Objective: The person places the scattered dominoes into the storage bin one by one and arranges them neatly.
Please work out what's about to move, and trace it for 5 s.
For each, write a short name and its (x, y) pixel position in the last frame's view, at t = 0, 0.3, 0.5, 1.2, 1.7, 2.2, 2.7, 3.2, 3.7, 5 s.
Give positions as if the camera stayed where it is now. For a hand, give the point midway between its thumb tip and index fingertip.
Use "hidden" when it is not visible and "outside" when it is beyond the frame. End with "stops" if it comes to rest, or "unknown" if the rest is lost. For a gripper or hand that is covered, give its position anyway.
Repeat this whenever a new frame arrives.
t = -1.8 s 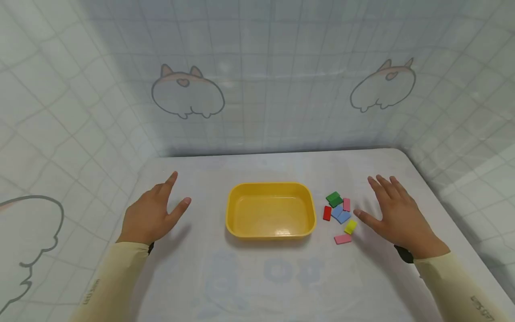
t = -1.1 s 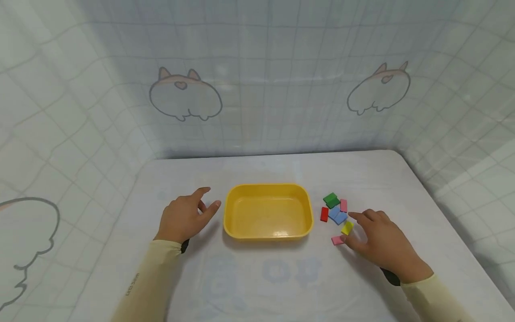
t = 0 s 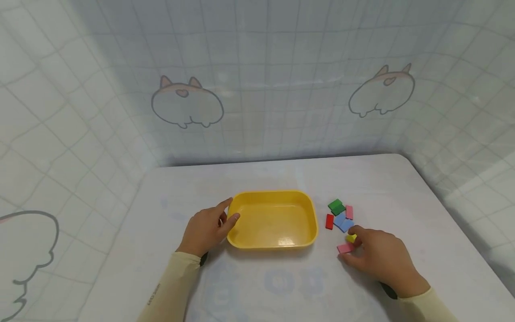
pink domino: (345, 248) (345, 248) (345, 248) (345, 251) (346, 252) (349, 251) (342, 246) (321, 224) (293, 208) (243, 202)
right hand: (339, 251) (339, 252) (338, 252) (338, 253) (340, 255) (339, 255) (332, 250) (312, 225) (285, 209) (231, 203)

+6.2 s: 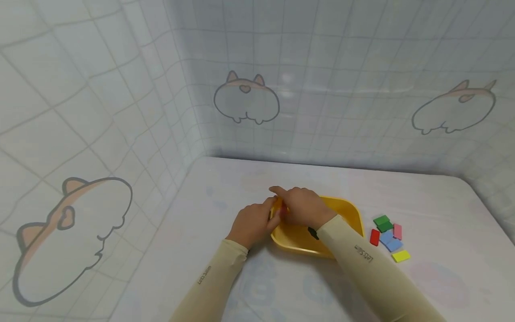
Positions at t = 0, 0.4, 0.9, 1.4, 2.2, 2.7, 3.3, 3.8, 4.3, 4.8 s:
right hand: (270, 201) (270, 203) (270, 204) (270, 206) (276, 207) (307, 210) (351, 211) (391, 223) (396, 228) (397, 230)

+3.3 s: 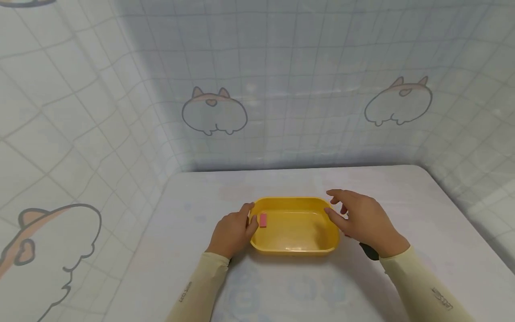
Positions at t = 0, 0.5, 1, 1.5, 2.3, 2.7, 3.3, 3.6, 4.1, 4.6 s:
right hand: (322, 205) (360, 211) (366, 216) (368, 217) (367, 220) stops

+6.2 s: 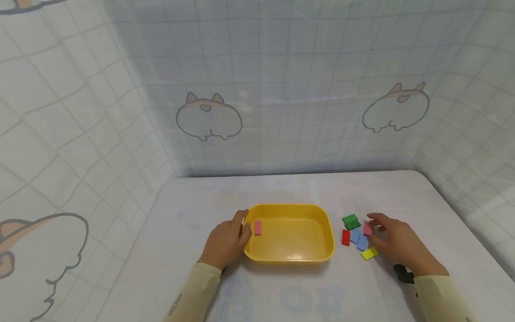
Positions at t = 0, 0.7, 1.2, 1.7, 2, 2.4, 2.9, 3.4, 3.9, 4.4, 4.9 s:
pink domino: (368, 228) (368, 229) (369, 229) (362, 221) (354, 213) (335, 204) (296, 199) (274, 206) (262, 220) (260, 225) (263, 225)
right hand: (362, 230) (363, 230) (363, 227) (356, 218) (348, 211) (328, 201) (288, 197) (265, 204) (254, 218) (250, 224) (252, 224)

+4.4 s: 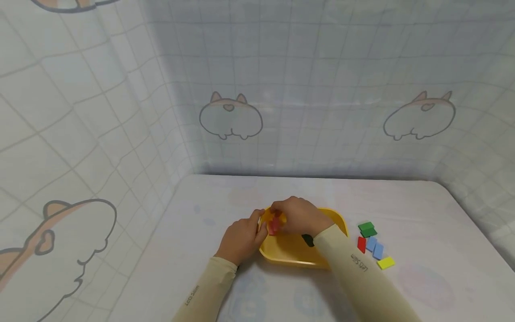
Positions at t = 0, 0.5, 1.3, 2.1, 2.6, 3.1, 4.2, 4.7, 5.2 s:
right hand: (266, 222) (268, 222) (270, 222) (270, 224) (270, 224) (281, 221) (356, 219) (362, 236) (361, 238)

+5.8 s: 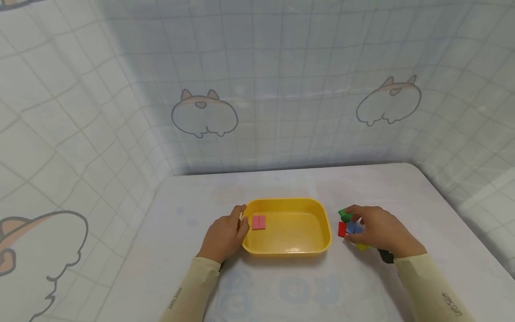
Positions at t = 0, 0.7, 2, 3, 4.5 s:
right hand: (339, 229) (342, 228) (343, 227) (343, 225) (345, 213)

